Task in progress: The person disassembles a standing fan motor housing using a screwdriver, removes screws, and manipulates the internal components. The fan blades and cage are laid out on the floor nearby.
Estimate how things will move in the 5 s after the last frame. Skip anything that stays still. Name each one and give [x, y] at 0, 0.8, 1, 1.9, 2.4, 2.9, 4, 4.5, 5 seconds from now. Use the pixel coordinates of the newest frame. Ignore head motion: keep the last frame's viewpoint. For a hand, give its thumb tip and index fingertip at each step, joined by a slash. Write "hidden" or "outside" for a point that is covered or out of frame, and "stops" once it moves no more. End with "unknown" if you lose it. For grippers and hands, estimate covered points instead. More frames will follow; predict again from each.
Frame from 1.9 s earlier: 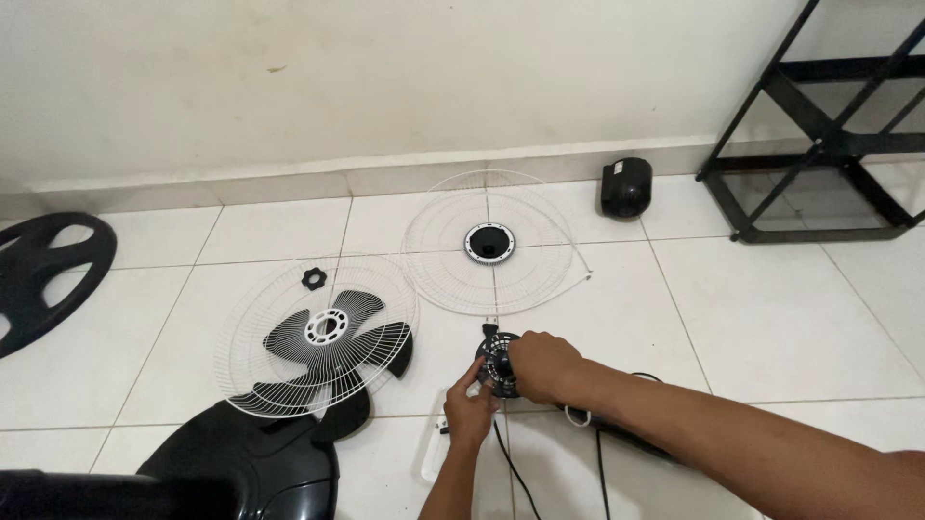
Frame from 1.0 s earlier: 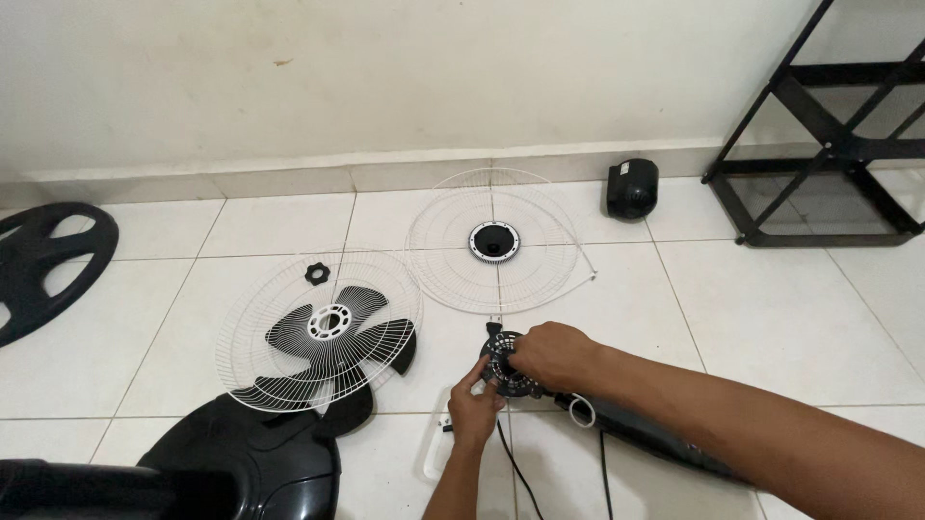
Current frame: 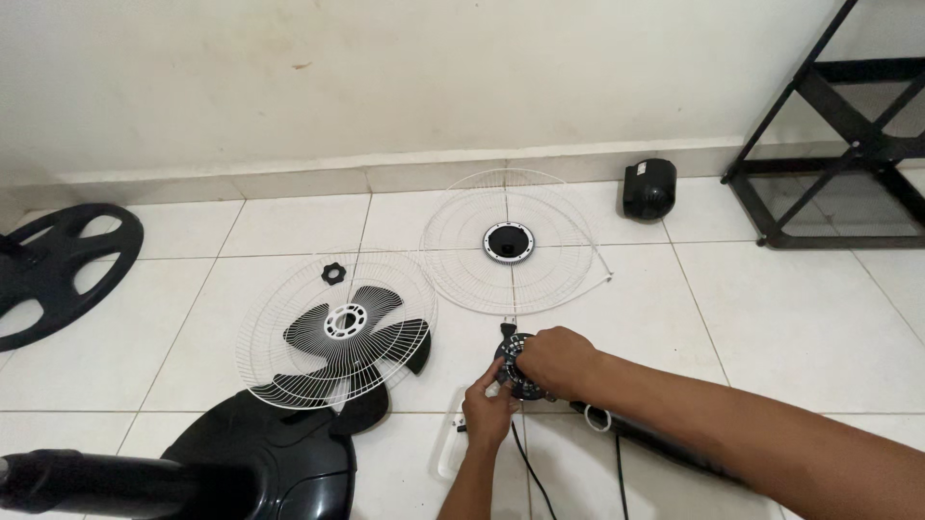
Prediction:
right hand: [546, 377]/[546, 370] [552, 380]/[557, 373] [551, 373]/[552, 361] [542, 370]/[551, 370] [549, 368]/[554, 366] [563, 347]/[564, 348] [552, 383]/[547, 372] [552, 376]/[550, 361] [528, 389]/[536, 389]

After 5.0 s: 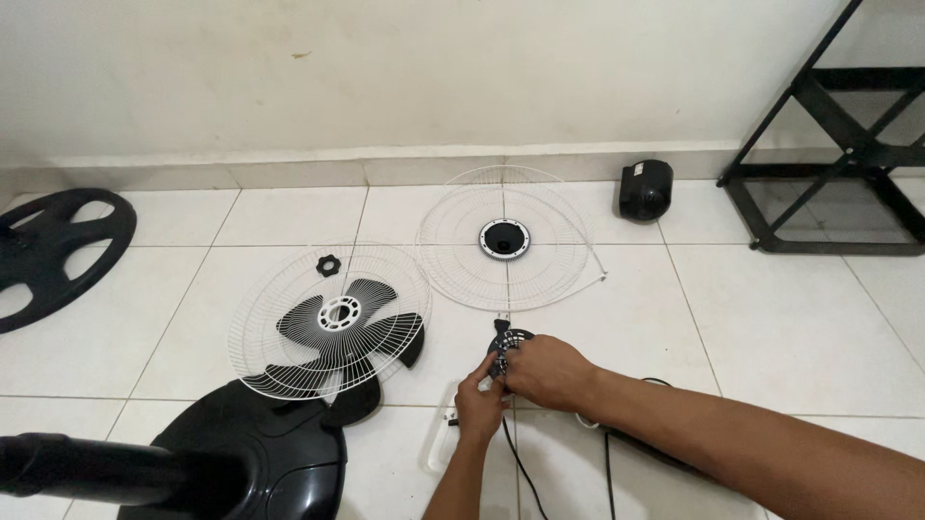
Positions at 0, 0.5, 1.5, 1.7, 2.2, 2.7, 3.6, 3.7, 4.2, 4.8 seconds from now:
right hand: [519, 385]/[527, 384] [536, 376]/[536, 368] [541, 374]/[541, 365] [528, 378]/[532, 378] [543, 377]/[543, 371] [549, 370]/[549, 365] [527, 378]/[536, 376] stops

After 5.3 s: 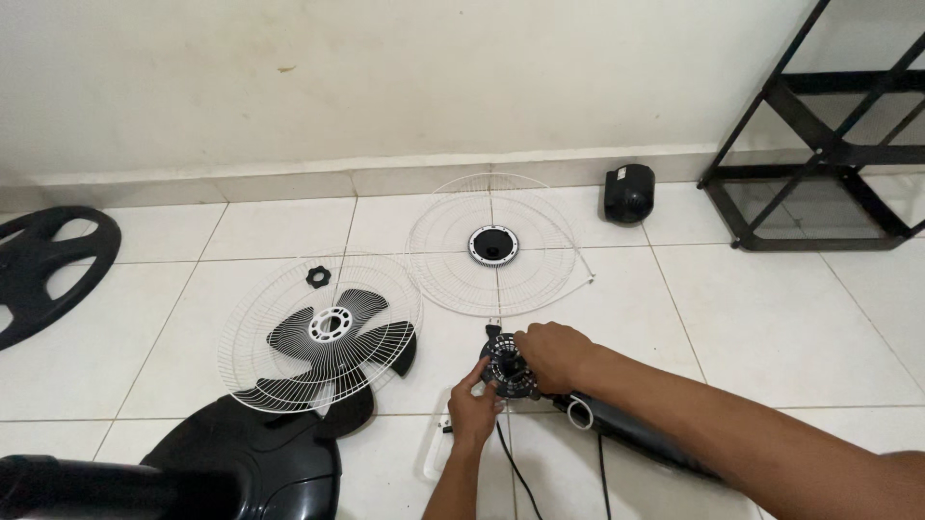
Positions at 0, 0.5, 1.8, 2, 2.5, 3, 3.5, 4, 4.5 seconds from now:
orange-handled screwdriver: hidden [512, 347] [513, 359] [513, 357] [515, 358] [517, 360] [516, 360] [514, 359] [523, 305]
left hand: [494, 382]/[488, 356] [494, 383]/[488, 356] [493, 383]/[485, 357] [492, 383]/[484, 356] [493, 384]/[485, 357] [493, 384]/[485, 357] [493, 384]/[485, 357] [493, 383]/[486, 357] [490, 386]/[455, 354]
right hand: [538, 377]/[535, 353] [539, 375]/[517, 363] [514, 370]/[534, 359] [517, 365]/[532, 351] [512, 377]/[534, 370] [523, 372]/[530, 360] [519, 366]/[537, 355] [514, 367]/[531, 359] [546, 308]/[551, 323]

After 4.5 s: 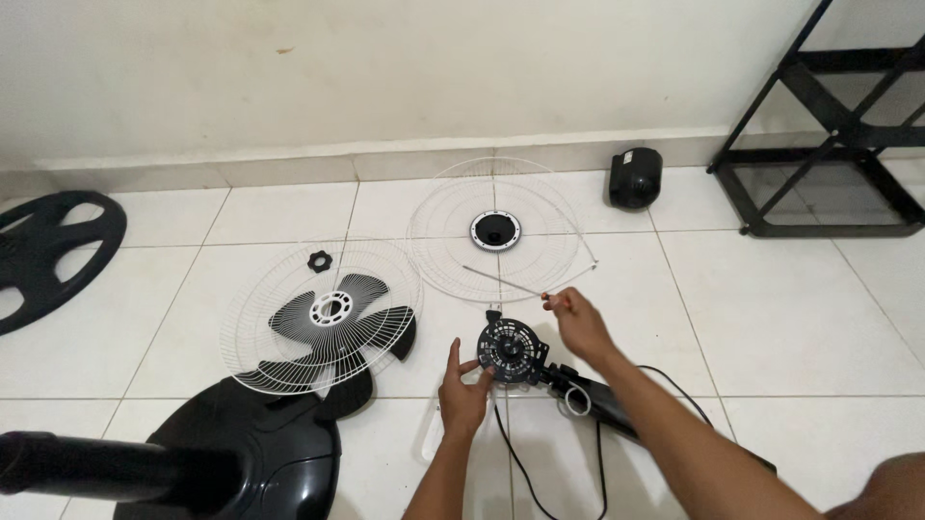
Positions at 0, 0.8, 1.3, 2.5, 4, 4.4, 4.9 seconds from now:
orange-handled screwdriver: [526, 290] [509, 333] [511, 336] [510, 341] stops
left hand: [492, 372]/[458, 340] [432, 421]/[436, 420] [438, 403]/[437, 401] [448, 383]/[445, 388] [434, 392]/[438, 385] [436, 389]/[435, 388] [443, 342]/[440, 338]
right hand: [549, 293]/[554, 309] [532, 338]/[531, 337] [531, 340]/[532, 340] [530, 345]/[532, 348] stops

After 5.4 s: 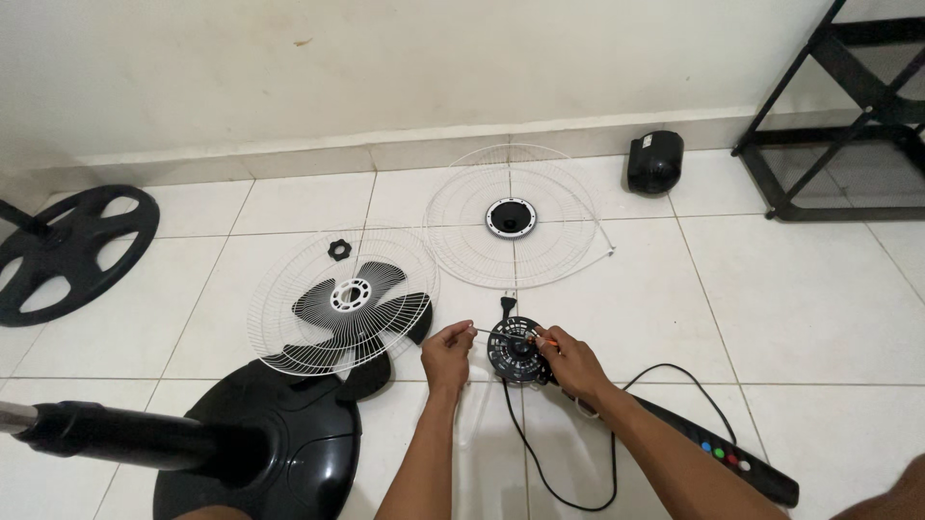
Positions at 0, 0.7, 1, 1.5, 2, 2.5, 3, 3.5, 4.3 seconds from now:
left hand: [474, 328]/[472, 325] [502, 342]/[499, 337] [504, 345]/[500, 338] [502, 343]/[501, 337] [507, 351]/[510, 329] [533, 349]/[523, 334] [534, 342]/[528, 341] [531, 337]/[527, 334] [483, 317]/[483, 311]

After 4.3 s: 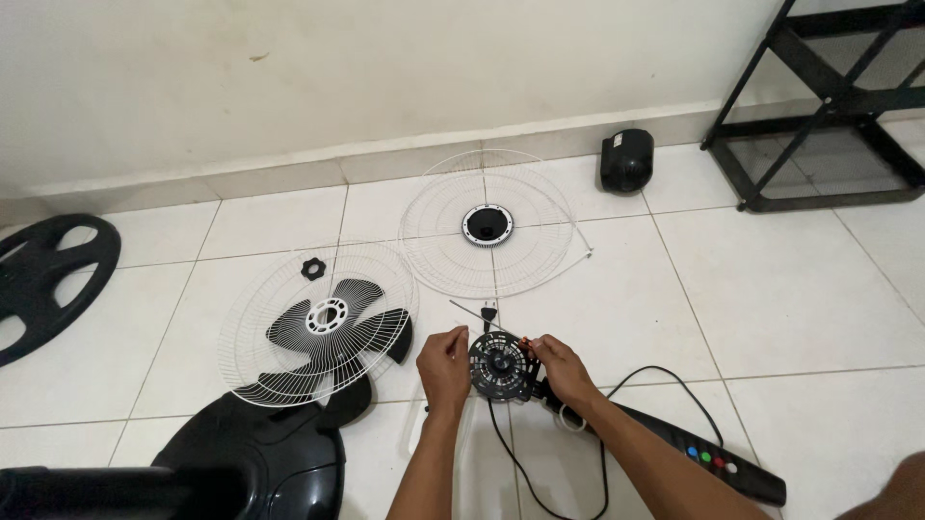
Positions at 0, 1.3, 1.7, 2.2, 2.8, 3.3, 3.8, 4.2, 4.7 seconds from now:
orange-handled screwdriver: [506, 332] [506, 337] [506, 338] [503, 337] [505, 337] [504, 337] [518, 301] [537, 309] [518, 333]
left hand: [466, 333]/[465, 326] [486, 364]/[489, 354] [485, 364]/[488, 354] [487, 362]/[488, 354] [486, 363]/[485, 357] [483, 357]/[467, 347] stops
right hand: [537, 343]/[534, 361] [536, 347]/[530, 362] [536, 345]/[532, 363] [534, 346]/[532, 364] [534, 347]/[531, 363] [533, 346]/[531, 362] [542, 299]/[543, 302] [551, 297]/[552, 293] [535, 335]/[521, 329]

